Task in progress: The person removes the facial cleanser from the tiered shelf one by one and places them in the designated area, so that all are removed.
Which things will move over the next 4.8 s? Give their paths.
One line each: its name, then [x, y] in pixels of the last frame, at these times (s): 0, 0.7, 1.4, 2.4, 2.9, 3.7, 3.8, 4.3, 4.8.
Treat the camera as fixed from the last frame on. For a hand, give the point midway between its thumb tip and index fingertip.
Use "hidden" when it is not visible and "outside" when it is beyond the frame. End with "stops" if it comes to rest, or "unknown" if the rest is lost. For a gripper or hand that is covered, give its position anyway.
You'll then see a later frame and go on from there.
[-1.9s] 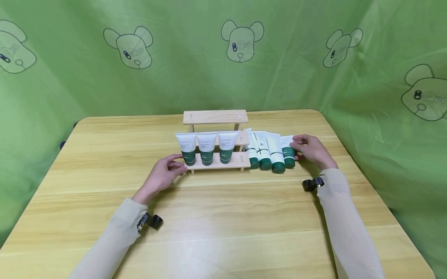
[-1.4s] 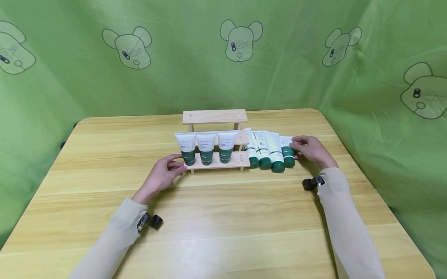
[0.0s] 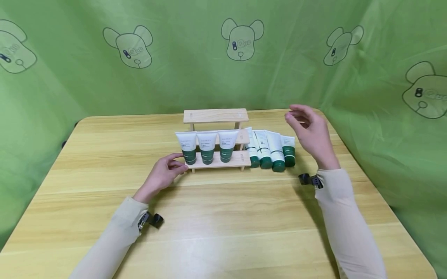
white and green cleanser tube: [227, 146] [227, 146] [227, 146] [230, 146] [243, 135] [275, 117] [279, 114] [297, 112] [307, 114]
right hand: [297, 112] [265, 125] [244, 141] [244, 145] [259, 131] [293, 113] [297, 111] [315, 105] [326, 107]

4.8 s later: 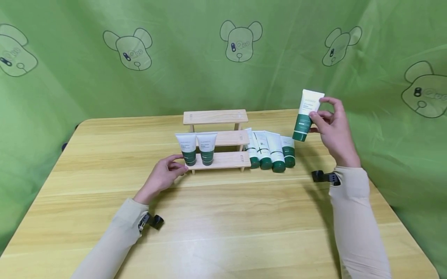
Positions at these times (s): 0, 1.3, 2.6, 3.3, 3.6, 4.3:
white and green cleanser tube: [306, 115] [303, 141] [301, 151] stops
right hand: [325, 107] [316, 132] [313, 142] [313, 142] [315, 136] [287, 115]

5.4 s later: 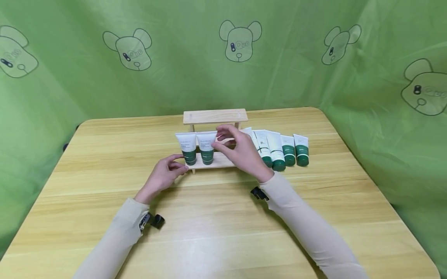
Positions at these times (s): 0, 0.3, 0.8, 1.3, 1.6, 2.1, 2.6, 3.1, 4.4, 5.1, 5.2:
white and green cleanser tube: [207, 147] [207, 147] [209, 148] [229, 139] [241, 133] [267, 121] [303, 112] [320, 122] [316, 148] [314, 153] [313, 153]
right hand: [225, 137] [220, 140] [222, 141] [245, 130] [259, 125] [285, 112] [322, 102] [337, 111] [331, 137] [328, 145] [328, 145]

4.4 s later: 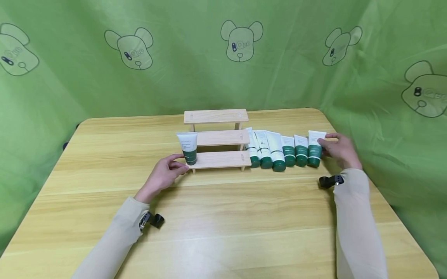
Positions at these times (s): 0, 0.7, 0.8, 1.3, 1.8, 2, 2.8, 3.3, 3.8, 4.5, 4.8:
white and green cleanser tube: [189, 148] [189, 148] [189, 148] [189, 148] [189, 148] [189, 148] [189, 148] [189, 148] [192, 148] [231, 132] [257, 121]
right hand: [331, 138] [328, 146] [328, 146] [329, 141] [300, 113] [275, 118] [208, 137] [202, 137] [204, 138] [248, 120] [276, 107]

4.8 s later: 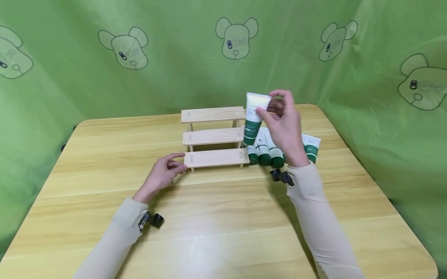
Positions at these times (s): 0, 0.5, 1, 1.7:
white and green cleanser tube: [254, 119] [302, 110] [326, 125] [328, 144]
right hand: [272, 104] [324, 95] [346, 108] [345, 128]

